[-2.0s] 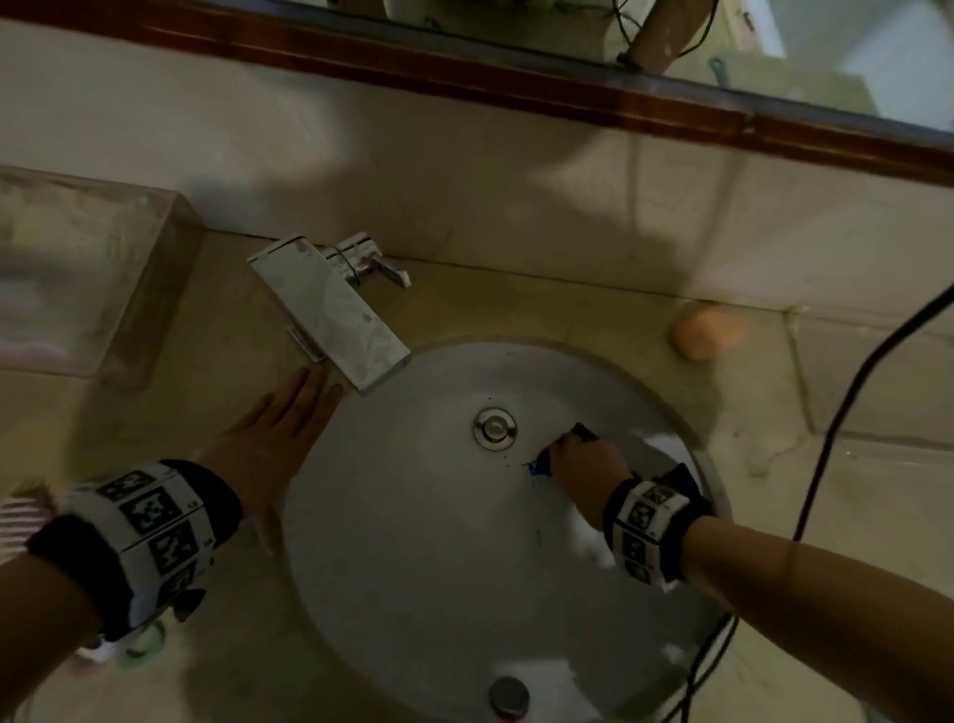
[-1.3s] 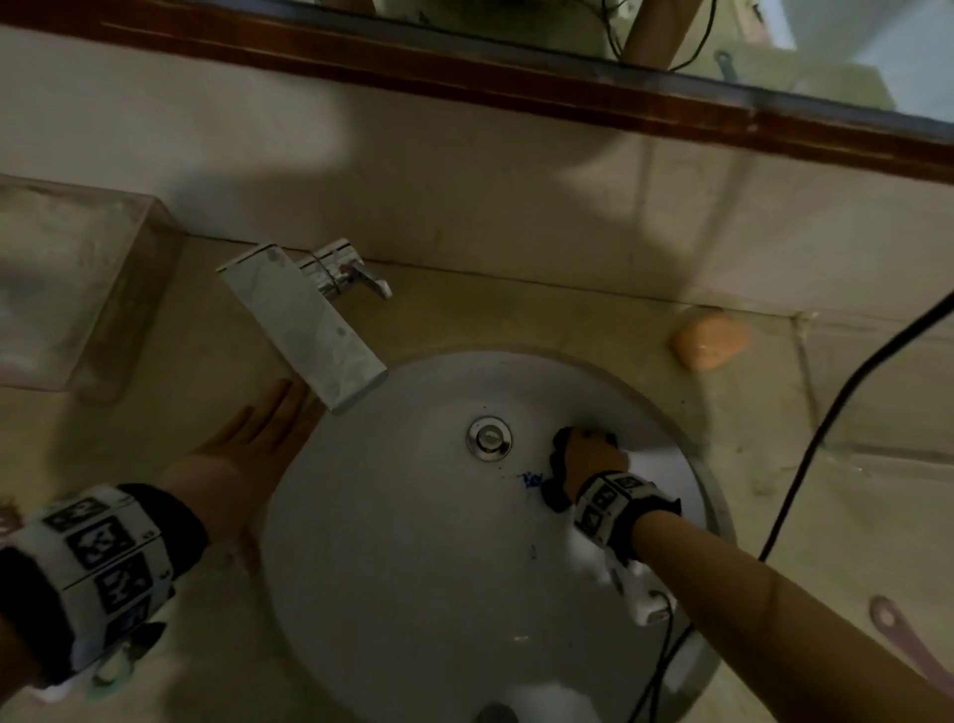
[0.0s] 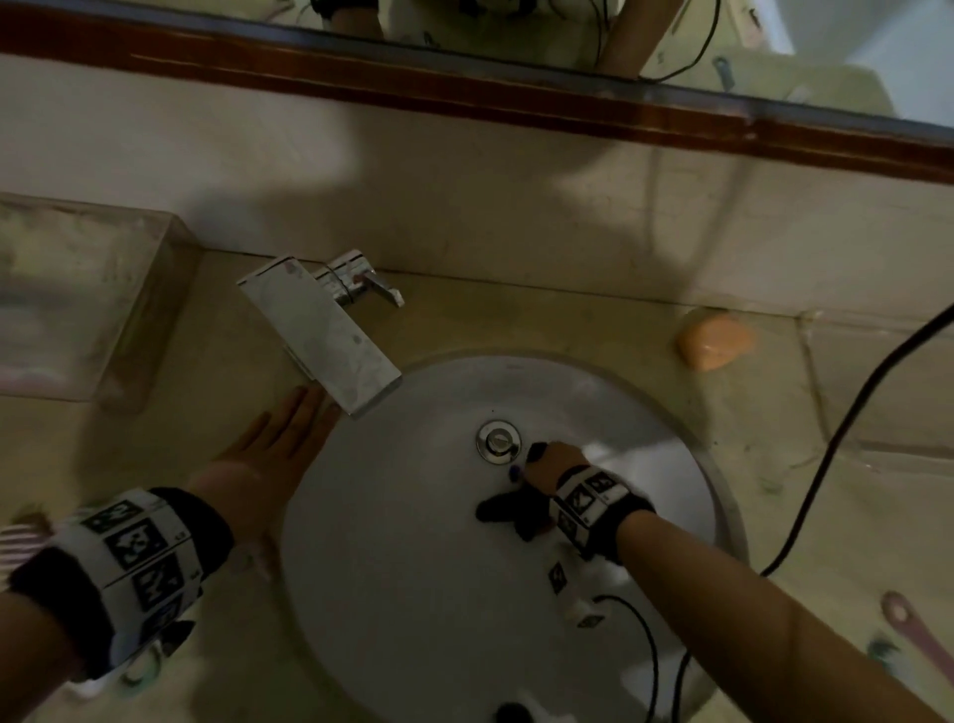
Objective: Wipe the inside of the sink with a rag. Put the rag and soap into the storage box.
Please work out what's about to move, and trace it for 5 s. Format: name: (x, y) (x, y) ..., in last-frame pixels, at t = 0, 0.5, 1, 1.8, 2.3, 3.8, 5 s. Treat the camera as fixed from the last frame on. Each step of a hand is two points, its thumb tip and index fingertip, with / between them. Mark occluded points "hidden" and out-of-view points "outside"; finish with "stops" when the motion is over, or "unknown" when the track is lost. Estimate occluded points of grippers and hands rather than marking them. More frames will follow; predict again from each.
dark rag: (516, 507) (532, 509) (540, 515) (520, 564) (478, 475) (905, 472) (898, 422)
left hand: (291, 579)/(318, 409) (287, 578)/(305, 412) (295, 572)/(317, 406) (303, 567)/(303, 406) (273, 617)/(293, 422) outside/(924, 457) (904, 425)/(908, 362)
right hand: (522, 465)/(534, 462) (523, 462)/(540, 453) (521, 509)/(514, 481) (512, 540)/(494, 506) (484, 461)/(483, 434) outside (934, 431)/(918, 383)

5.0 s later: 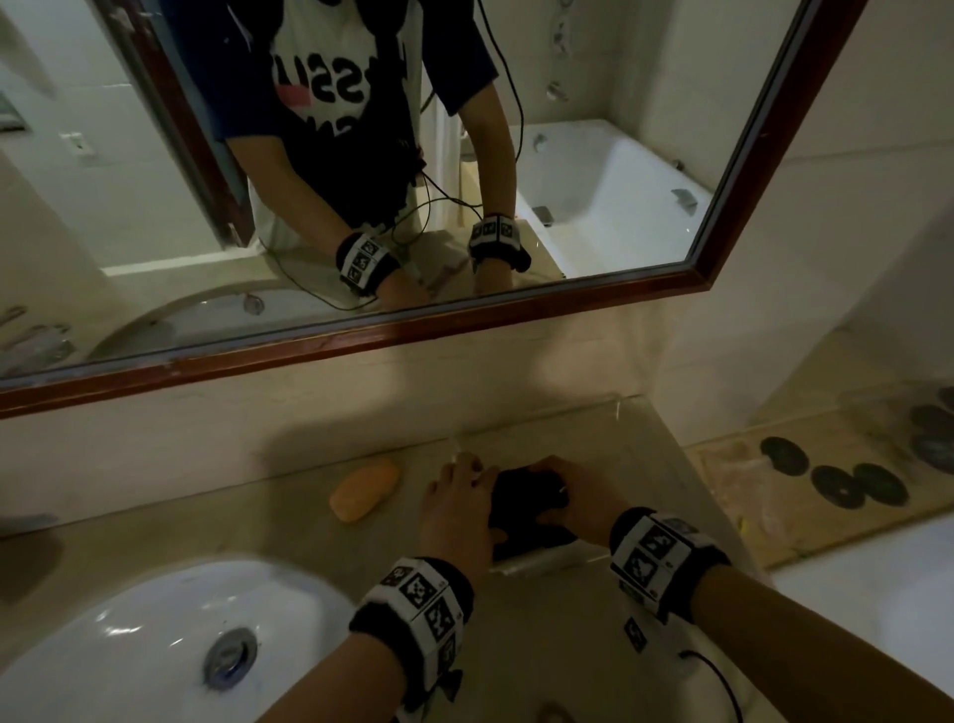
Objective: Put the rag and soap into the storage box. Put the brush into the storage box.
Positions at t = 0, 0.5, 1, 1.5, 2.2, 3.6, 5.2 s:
orange soap bar: (364, 489) (364, 489) (372, 488) (378, 480) (394, 488) (507, 453) (489, 453)
left hand: (503, 519)/(499, 459) (511, 533)/(506, 477) (386, 504)/(377, 484) (385, 496)/(370, 453) (397, 486)/(393, 455) (508, 459)/(513, 427) outside
right hand: (536, 513)/(530, 469) (535, 518)/(527, 469) (530, 522)/(522, 469) (550, 528)/(547, 465) (518, 491)/(514, 456) (557, 522)/(540, 479) unknown

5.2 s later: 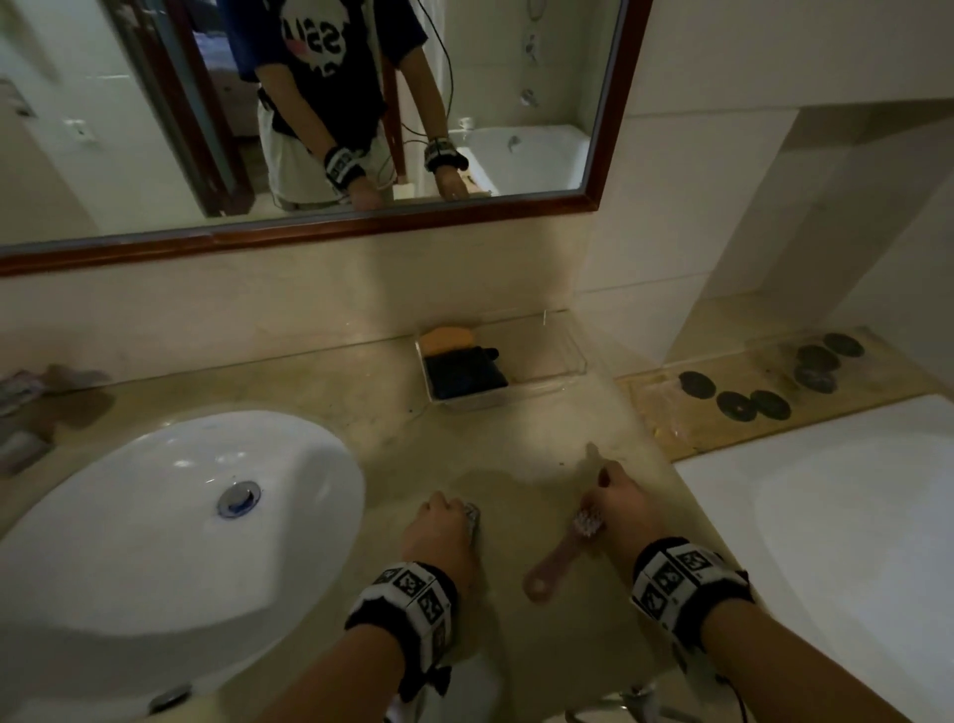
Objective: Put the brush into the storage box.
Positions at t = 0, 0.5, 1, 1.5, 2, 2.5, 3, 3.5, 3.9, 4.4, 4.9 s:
green scrub brush: (471, 528) (478, 527) (473, 495) (480, 372) (510, 337) (509, 357) (511, 366) (506, 364) (506, 354) stops
pink scrub brush: (565, 552) (583, 514) (575, 503) (595, 406) (538, 351) (531, 360) (524, 359) (526, 356) stops
left hand: (466, 545)/(458, 508) (475, 538)/(452, 505) (479, 513)/(456, 482) (502, 339)/(486, 350) (511, 300)/(483, 303) (506, 323)/(475, 307) (511, 356)/(485, 310) (496, 351)/(479, 313) (514, 360)/(493, 320) (485, 316)/(479, 327) (220, 385)/(222, 381)

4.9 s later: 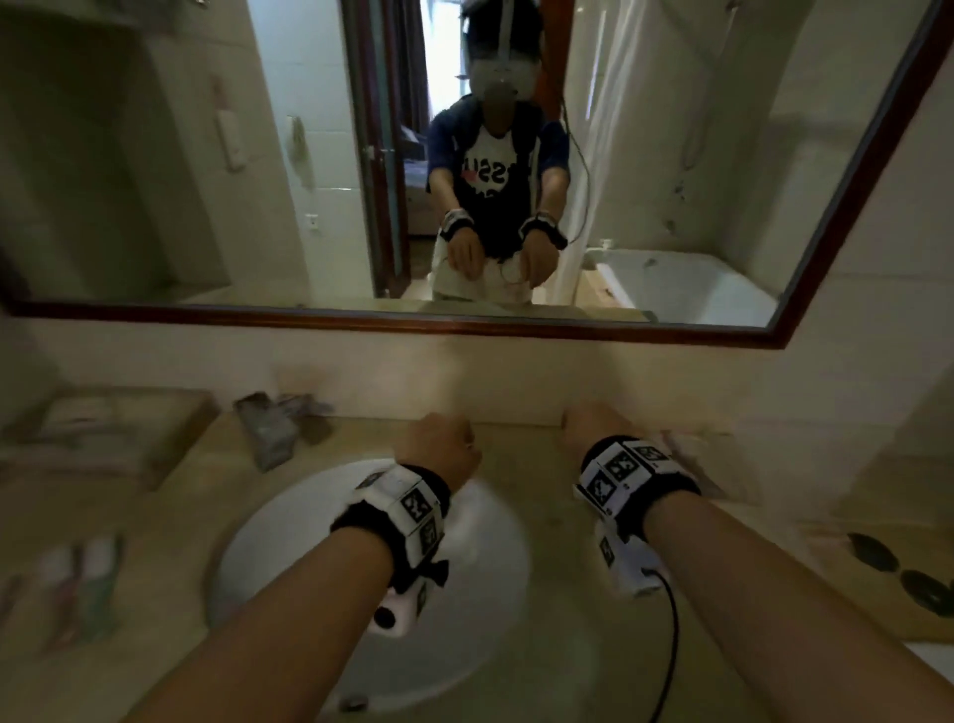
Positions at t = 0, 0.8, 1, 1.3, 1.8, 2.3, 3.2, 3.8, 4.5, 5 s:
pink scrub brush: (7, 599) (7, 599) (7, 599) (7, 599) (25, 592) (13, 575) (366, 539) (575, 470) (652, 453) (659, 465)
green scrub brush: (98, 586) (98, 586) (98, 586) (98, 586) (88, 566) (106, 545) (422, 565) (660, 510) (732, 451) (708, 454)
left hand: (477, 440)/(469, 437) (26, 564)/(20, 568) outside (19, 598)/outside (13, 596)/(21, 597) (7, 568)/(25, 556) (371, 545)/(379, 525) (596, 446)/(587, 455) (653, 418)/(630, 413) (660, 431)/(639, 419)
right hand: (564, 428)/(564, 443) (184, 537)/(196, 512) (118, 567)/(133, 513) (94, 566)/(117, 533) (90, 568)/(118, 538) (101, 554)/(129, 516) (415, 573)/(432, 548) (656, 519)/(670, 494) (719, 431)/(726, 430) (713, 443)/(713, 433)

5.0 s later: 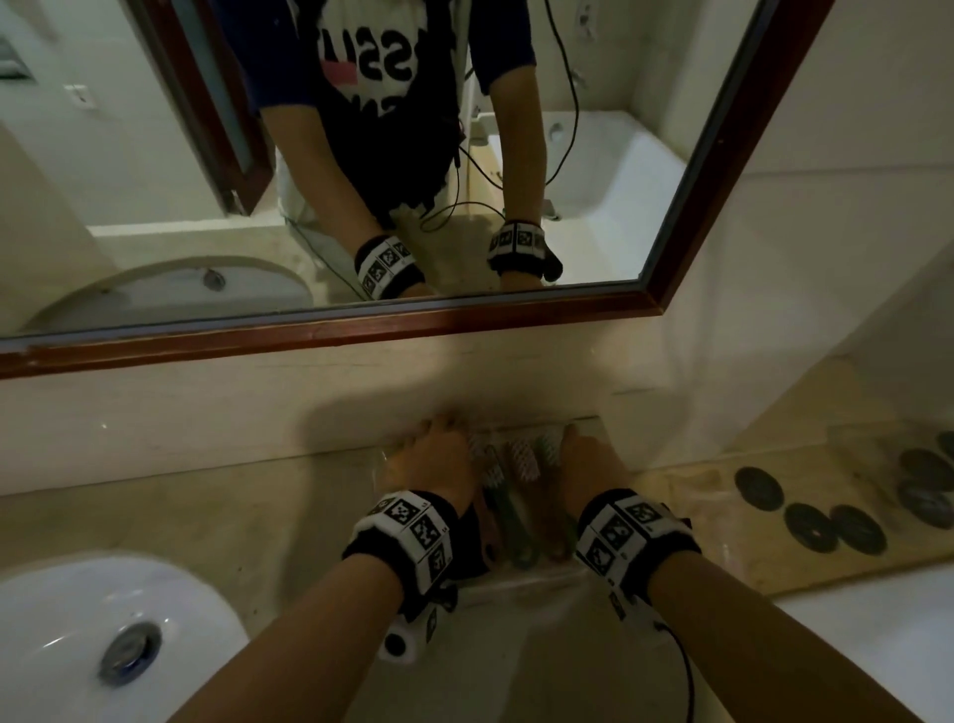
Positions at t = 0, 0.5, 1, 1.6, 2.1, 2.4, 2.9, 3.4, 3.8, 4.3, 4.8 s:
green scrub brush: (558, 474) (556, 491) stops
left hand: (488, 453)/(466, 426) (492, 530)/(476, 439) (475, 478)/(463, 441) (285, 553)/(302, 518) outside outside outside outside outside outside outside
right hand: (564, 458)/(569, 433) (541, 483)/(552, 445) (561, 475)/(563, 450) (471, 553)/(497, 539) outside outside outside outside outside outside outside

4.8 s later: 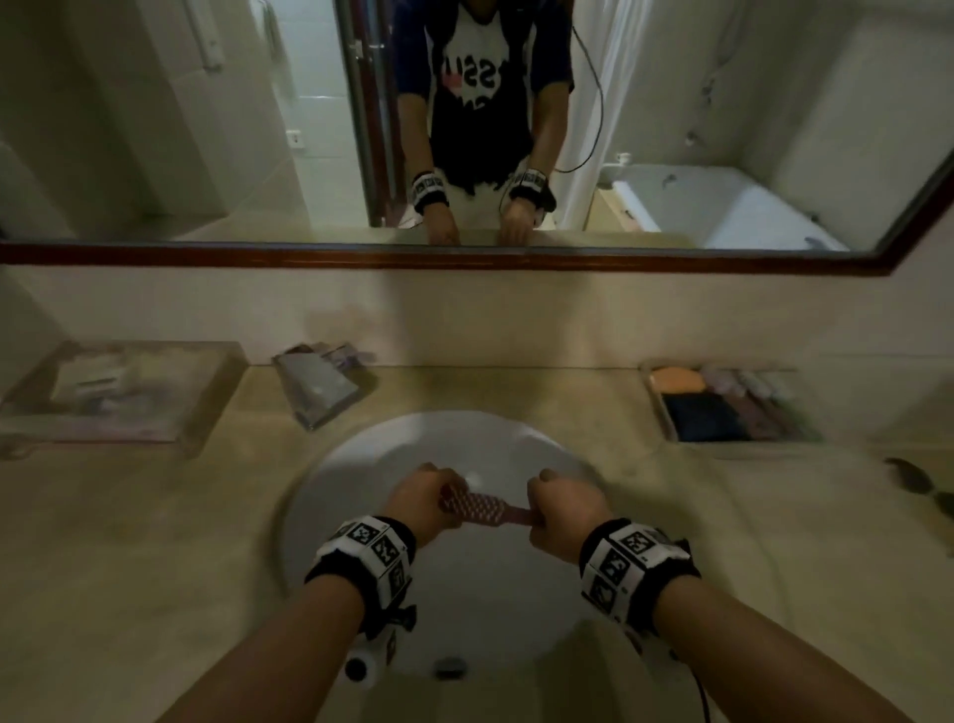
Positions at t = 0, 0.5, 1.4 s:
pink scrub brush: (502, 513) (667, 438) (757, 389)
left hand: (460, 517)/(463, 483) (624, 424)/(625, 405) (703, 410)/(703, 397)
right hand: (536, 522)/(537, 511) (693, 459)/(703, 450) (770, 396)/(770, 399)

